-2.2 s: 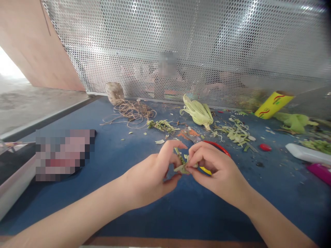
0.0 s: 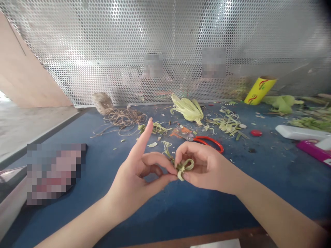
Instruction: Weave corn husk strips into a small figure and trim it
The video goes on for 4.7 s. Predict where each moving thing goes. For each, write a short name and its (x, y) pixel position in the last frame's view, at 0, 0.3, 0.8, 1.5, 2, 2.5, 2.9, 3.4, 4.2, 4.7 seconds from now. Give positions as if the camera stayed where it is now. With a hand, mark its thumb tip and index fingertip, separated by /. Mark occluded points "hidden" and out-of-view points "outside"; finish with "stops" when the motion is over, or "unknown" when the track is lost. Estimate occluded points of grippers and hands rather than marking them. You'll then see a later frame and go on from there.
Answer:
woven corn husk figure: (183, 167) (181, 168) (181, 171) (180, 167) (181, 168) (181, 165) (174, 166) (173, 161) (175, 164) (175, 150)
left hand: (174, 176)/(150, 121) (173, 175)/(149, 122) (175, 178)/(155, 127) (176, 175)/(153, 122) (177, 178)/(160, 130) (179, 175)/(155, 128) (170, 165)/(151, 124) (169, 158)/(155, 127) (170, 162)/(155, 129) (151, 146)/(144, 122)
right hand: (182, 179)/(181, 168) (178, 177)/(181, 169) (179, 181)/(178, 171) (177, 174)/(178, 164) (177, 177)/(177, 161) (174, 174)/(176, 162) (177, 177)/(175, 162) (178, 164)/(180, 159) (176, 169)/(173, 161) (186, 149)/(182, 139)

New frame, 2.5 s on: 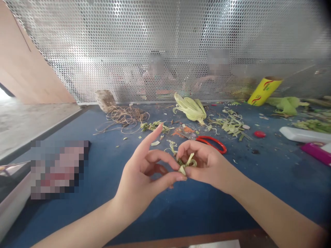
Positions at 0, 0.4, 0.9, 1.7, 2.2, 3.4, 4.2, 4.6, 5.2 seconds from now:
woven corn husk figure: (186, 164) (180, 165) (178, 159) (179, 162) (181, 148) (175, 161) (169, 139) stops
left hand: (184, 174)/(160, 126) (176, 163)/(156, 122) (175, 156)/(160, 125) (175, 160)/(160, 127) (156, 144)/(149, 120) (167, 160)/(165, 167) (180, 145)/(173, 141) (173, 142)/(170, 141) (172, 145)/(169, 141)
right hand: (179, 172)/(180, 161) (182, 175)/(181, 160) (183, 163)/(185, 158) (181, 168)/(178, 160) (191, 148)/(188, 137) (173, 166)/(176, 169) (172, 139)/(174, 140) (172, 134)/(178, 137) (167, 150)/(171, 152)

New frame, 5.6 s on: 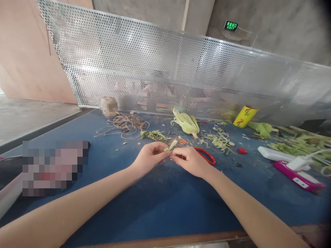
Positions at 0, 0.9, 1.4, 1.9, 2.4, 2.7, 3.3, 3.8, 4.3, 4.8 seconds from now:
woven corn husk figure: (171, 147) (167, 153) (174, 156) (178, 148) (177, 146) (178, 145) (174, 152) (168, 155) (171, 157) (170, 153)
left hand: (173, 153)/(170, 151) (174, 158)/(172, 158) (177, 162)/(172, 140) (175, 154)/(166, 135) (174, 152)/(165, 142) (173, 150)/(162, 140) (177, 161)/(175, 153) (176, 158)/(172, 162) (176, 158)/(174, 163) (174, 158)/(173, 159)
right hand: (172, 158)/(176, 165) (178, 159)/(181, 166) (177, 158)/(172, 145) (177, 155)/(182, 140) (173, 154)/(172, 152) (176, 150)/(176, 149) (176, 149)/(180, 146) (176, 155)/(177, 158) (180, 153)/(182, 155) (175, 163)/(177, 166)

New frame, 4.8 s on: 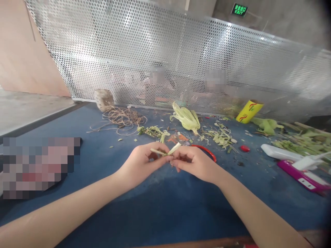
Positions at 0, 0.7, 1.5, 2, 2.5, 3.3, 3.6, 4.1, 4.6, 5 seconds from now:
woven corn husk figure: (167, 153) (167, 151) (173, 151) (174, 148) (171, 151) (173, 154) (171, 155) (166, 155) (163, 155) (165, 152)
left hand: (171, 159)/(170, 159) (167, 146)/(164, 150) (167, 149)/(157, 160) (167, 146)/(160, 154) (174, 164)/(165, 142) (166, 156)/(165, 160) (163, 157)/(160, 161) (170, 160)/(171, 158) (170, 158)/(168, 159) (168, 156)/(171, 151)
right hand: (172, 164)/(174, 168) (174, 158)/(169, 148) (170, 153)/(171, 154) (176, 145)/(169, 146) (169, 155)/(170, 152) (170, 156)/(170, 155) (170, 155)/(169, 155) (171, 157)/(171, 148) (173, 157)/(175, 150) (177, 152)/(178, 148)

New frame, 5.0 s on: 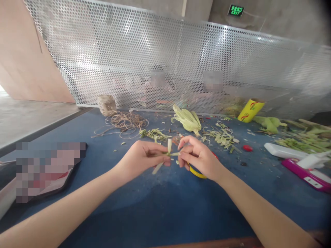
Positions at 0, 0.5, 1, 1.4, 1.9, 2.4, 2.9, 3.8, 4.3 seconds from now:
woven corn husk figure: (168, 154) (172, 155) (174, 156) (169, 161) (170, 158) (168, 152) (171, 153) stops
left hand: (170, 158)/(173, 153) (169, 155)/(162, 159) (169, 156)/(163, 161) (170, 154)/(167, 160) (170, 148)/(166, 151) (169, 149)/(170, 162) (168, 148)/(161, 165) (166, 154)/(161, 171) (162, 151)/(168, 168)
right hand: (179, 154)/(180, 149) (171, 159)/(167, 154) (172, 159)/(172, 157) (166, 165)/(166, 165) (168, 159)/(169, 160) (170, 151)/(167, 156) (178, 148)/(181, 155) (171, 158)/(171, 159) (175, 149)/(170, 152)

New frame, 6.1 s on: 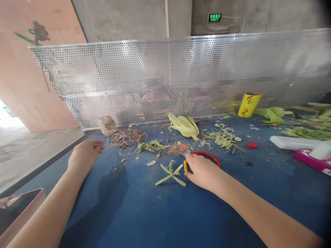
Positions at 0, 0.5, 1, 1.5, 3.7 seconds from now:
red and yellow scissors: (192, 157) (192, 157) (193, 151) (188, 141) (182, 145)
tangle of brown twine: (126, 139) (126, 139) (127, 138) (128, 137) (119, 137)
right hand: (189, 173)/(188, 164) (189, 169)/(189, 157) (194, 150)/(197, 150) (190, 144)/(191, 142) (185, 151)/(189, 147)

